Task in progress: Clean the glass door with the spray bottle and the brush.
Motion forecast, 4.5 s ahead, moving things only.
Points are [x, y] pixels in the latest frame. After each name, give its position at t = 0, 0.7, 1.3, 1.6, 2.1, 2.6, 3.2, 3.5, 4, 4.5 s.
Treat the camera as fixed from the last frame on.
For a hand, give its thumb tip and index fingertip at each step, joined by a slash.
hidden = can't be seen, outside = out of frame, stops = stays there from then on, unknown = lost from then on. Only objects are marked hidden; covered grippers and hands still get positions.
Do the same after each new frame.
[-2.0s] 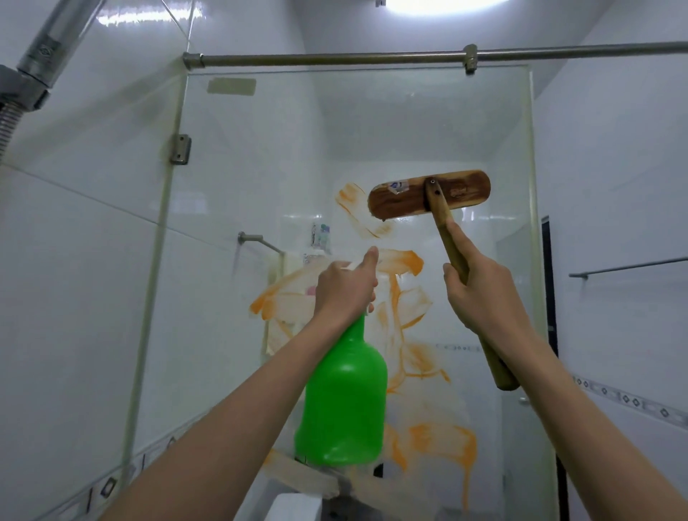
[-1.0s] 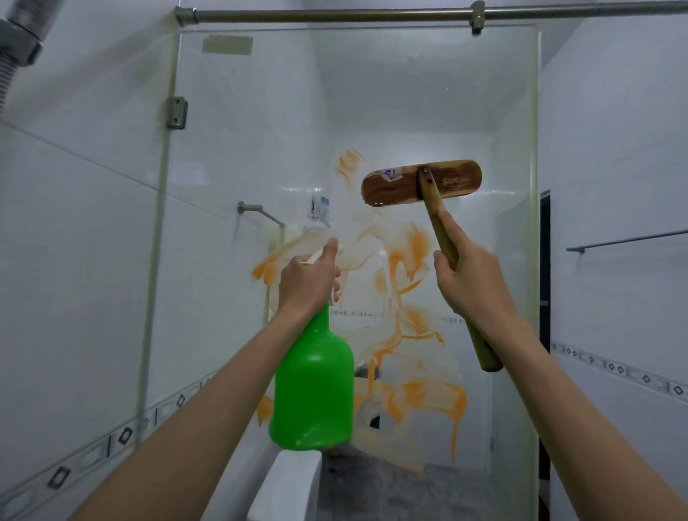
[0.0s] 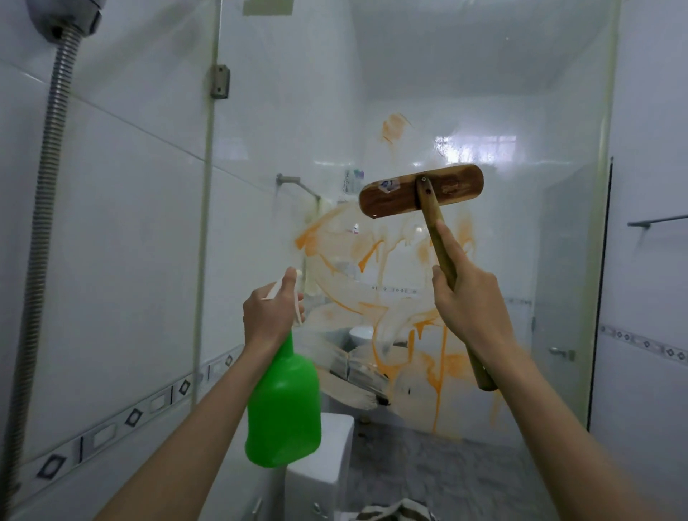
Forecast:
green spray bottle: [284, 391] [340, 393] [364, 376] [391, 379] [384, 468] [363, 476] [397, 491] [414, 504] [391, 502] [301, 509]
wooden T-shaped brush: [432, 213] [476, 216] [479, 216] [492, 223] [484, 284] [476, 296] [500, 289] [522, 295] [479, 298] [442, 296]
left hand: [289, 265]/[303, 298] [338, 269]/[352, 301] [378, 252]/[390, 285] [413, 255]/[421, 293] [405, 333]/[417, 373] [387, 342]/[398, 378] [418, 351]/[424, 386] [440, 365]/[449, 392] [398, 365]/[412, 396] [296, 374]/[311, 411]
right hand: [436, 266]/[445, 213] [478, 270]/[490, 217] [482, 270]/[492, 215] [494, 278]/[504, 223] [485, 344]/[499, 291] [465, 360]/[488, 310] [498, 352]/[515, 300] [520, 357]/[539, 304] [483, 361]/[494, 306] [447, 361]/[457, 307]

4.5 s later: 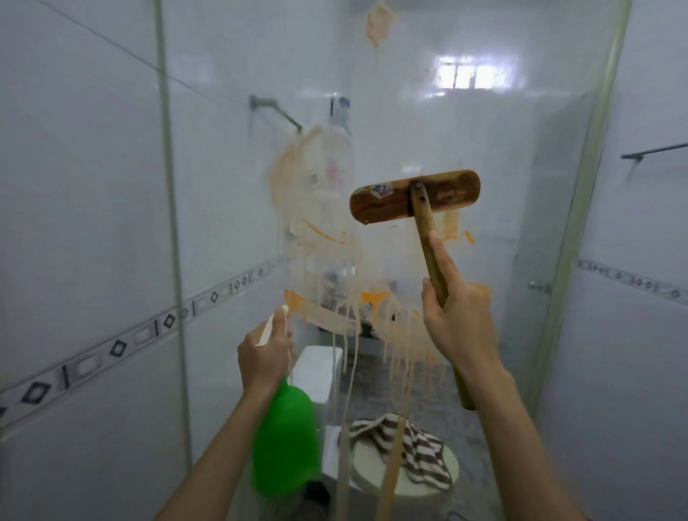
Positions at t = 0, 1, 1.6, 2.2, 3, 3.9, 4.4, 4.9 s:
green spray bottle: [286, 421] [340, 426] [416, 417] [424, 419] [301, 357] [288, 263] [276, 227] [270, 213]
wooden T-shaped brush: [424, 218] [444, 233] [517, 242] [525, 245] [450, 226] [405, 93] [409, 34] [397, 70]
left hand: [275, 304]/[292, 338] [359, 310]/[367, 344] [450, 299]/[453, 333] [442, 298]/[454, 327] [306, 232]/[323, 268] [288, 134]/[296, 148] [278, 81]/[285, 108] [279, 68]/[287, 96]
right hand: [426, 284]/[438, 229] [443, 297]/[457, 243] [513, 306]/[533, 251] [522, 308]/[542, 252] [446, 292]/[462, 235] [408, 152]/[418, 83] [417, 101]/[421, 15] [403, 132]/[405, 48]

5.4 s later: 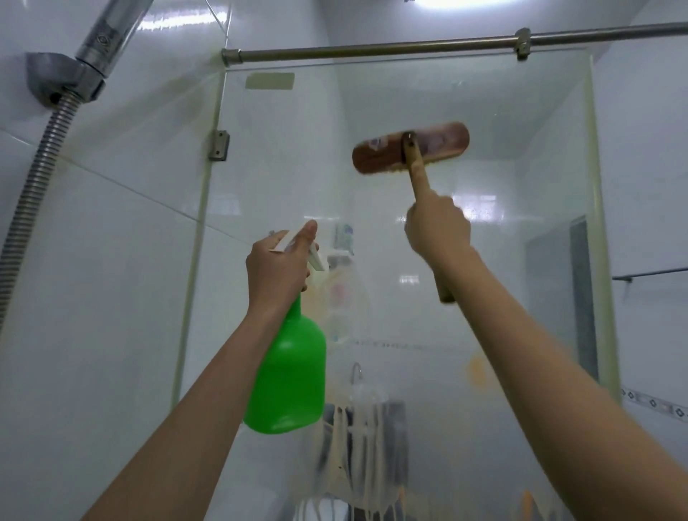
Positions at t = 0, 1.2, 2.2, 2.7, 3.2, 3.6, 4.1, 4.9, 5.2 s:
green spray bottle: [288, 356] [259, 448] [178, 504] [142, 514] outside outside outside outside outside
wooden T-shaped brush: [416, 169] [363, 244] [326, 340] [290, 326] [272, 287] [324, 329] [412, 317] [541, 348] [560, 399]
left hand: [310, 218]/[316, 244] [262, 298]/[269, 294] [204, 336]/[207, 343] [183, 340]/[186, 349] [167, 344]/[172, 353] [209, 362]/[210, 373] [285, 390]/[288, 396] [395, 406]/[401, 410] [419, 415]/[423, 429]
right hand: [424, 211]/[420, 148] [374, 293]/[371, 237] [339, 411]/[337, 347] [306, 384]/[294, 327] [295, 339]/[275, 286] [341, 393]/[334, 336] [415, 388]/[424, 337] [537, 414]/[555, 362] [550, 467]/[571, 412]

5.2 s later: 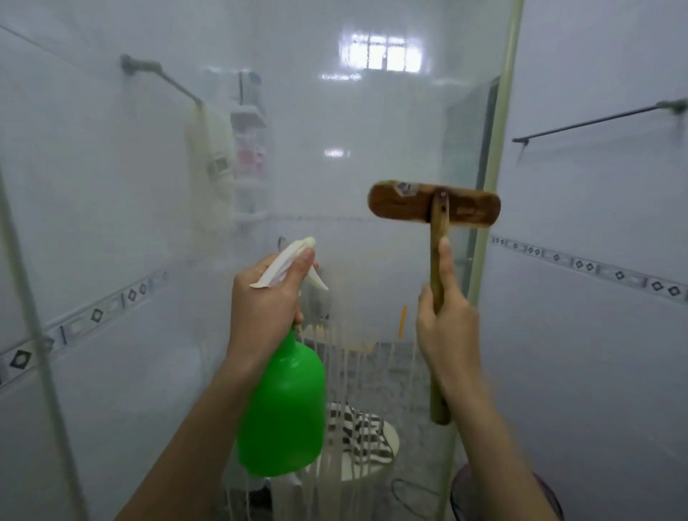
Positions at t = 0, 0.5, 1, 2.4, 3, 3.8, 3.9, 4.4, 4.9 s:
green spray bottle: [285, 387] [279, 323] [261, 279] [100, 461] [95, 515] outside outside outside outside
wooden T-shaped brush: [439, 226] [445, 101] [432, 7] [293, 307] [230, 246] [213, 256] [231, 287] [276, 359] [293, 316]
left hand: [305, 251]/[311, 265] [294, 170]/[307, 181] [261, 117]/[277, 131] [104, 286]/[128, 294] [101, 340]/[122, 342] [98, 381]/[117, 384] [98, 390]/[117, 390] [130, 404]/[147, 410] [184, 388]/[197, 431]
right hand: [422, 283]/[446, 235] [438, 162]/[461, 99] [427, 81]/outside [292, 369]/[303, 318] [239, 307]/[247, 263] [224, 315]/[234, 272] [241, 354]/[247, 309] [285, 425]/[289, 377] [303, 375]/[311, 331]

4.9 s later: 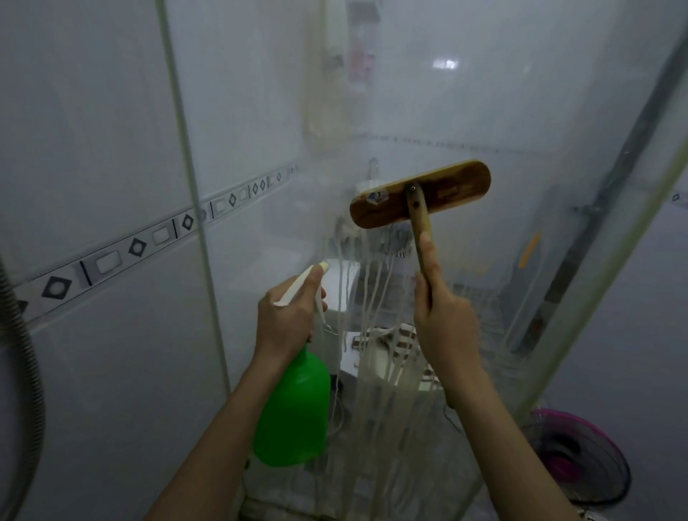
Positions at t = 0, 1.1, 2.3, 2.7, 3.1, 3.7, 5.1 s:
green spray bottle: [295, 391] [246, 388] [245, 415] [301, 405] [350, 388] [412, 378] [393, 385]
wooden T-shaped brush: [419, 218] [337, 198] [373, 245] [431, 267] [479, 274] [606, 208] [544, 291]
left hand: [315, 265]/[321, 302] [234, 265]/[254, 274] [229, 279]/[255, 285] [299, 268]/[321, 280] [357, 260]/[375, 270] [435, 257]/[462, 270] [417, 272]/[435, 289]
right hand: [419, 277]/[436, 235] [347, 260]/[355, 219] [377, 309]/[387, 265] [424, 324]/[440, 283] [466, 330]/[487, 290] [570, 270]/[612, 233] [521, 345]/[548, 311]

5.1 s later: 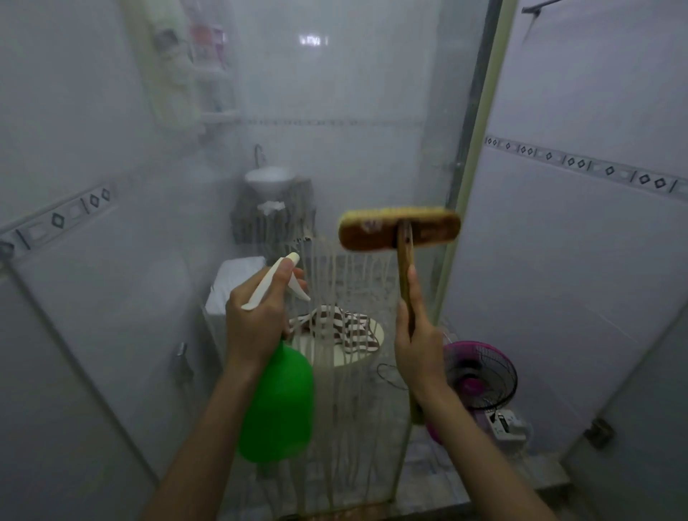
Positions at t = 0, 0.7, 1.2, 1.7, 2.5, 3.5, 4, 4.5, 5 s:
green spray bottle: [279, 385] [247, 419] [215, 436] [221, 452] [298, 414] [268, 396] [262, 412] [240, 423] [195, 465]
wooden T-shaped brush: [405, 250] [344, 199] [315, 232] [347, 297] [415, 257] [387, 264] [378, 231] [335, 190] [303, 239]
left hand: [283, 261]/[304, 274] [248, 286]/[268, 299] [210, 298]/[230, 306] [220, 310]/[240, 318] [303, 292]/[320, 307] [266, 276]/[285, 282] [250, 288]/[272, 294] [222, 297]/[242, 299] [168, 327]/[191, 328]
right hand: [398, 304]/[411, 267] [348, 260]/[360, 217] [322, 296]/[330, 256] [352, 349]/[357, 313] [409, 312]/[423, 279] [381, 315]/[393, 281] [376, 287]/[388, 250] [339, 256]/[350, 216] [313, 300]/[320, 260]

